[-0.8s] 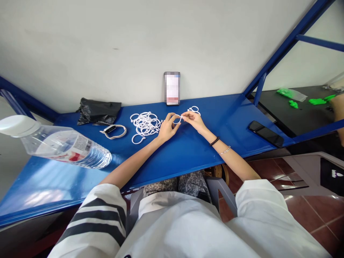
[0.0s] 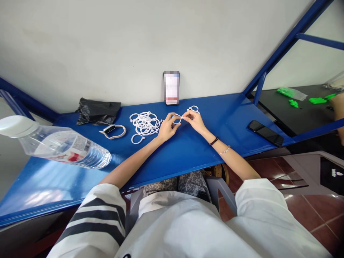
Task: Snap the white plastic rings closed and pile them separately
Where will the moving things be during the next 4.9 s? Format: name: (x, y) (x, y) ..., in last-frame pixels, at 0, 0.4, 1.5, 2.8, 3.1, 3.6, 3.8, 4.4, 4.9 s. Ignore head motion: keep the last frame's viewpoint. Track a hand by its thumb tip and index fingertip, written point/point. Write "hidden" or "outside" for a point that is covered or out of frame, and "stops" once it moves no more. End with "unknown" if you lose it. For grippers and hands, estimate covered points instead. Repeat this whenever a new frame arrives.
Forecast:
left hand: (180, 123)/(181, 120) (180, 122)/(180, 119) (182, 123)/(180, 117) (172, 114)/(172, 122) (181, 120)/(177, 116) (181, 122)/(176, 119) (181, 122)/(171, 125) (182, 122)/(176, 121) (179, 122)/(176, 112)

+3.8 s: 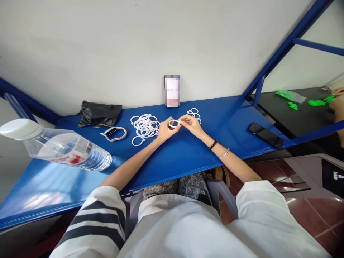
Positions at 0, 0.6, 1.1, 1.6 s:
left hand: (181, 125)/(171, 127) (182, 124)/(176, 124) (179, 124)/(176, 114) (179, 123)/(177, 114)

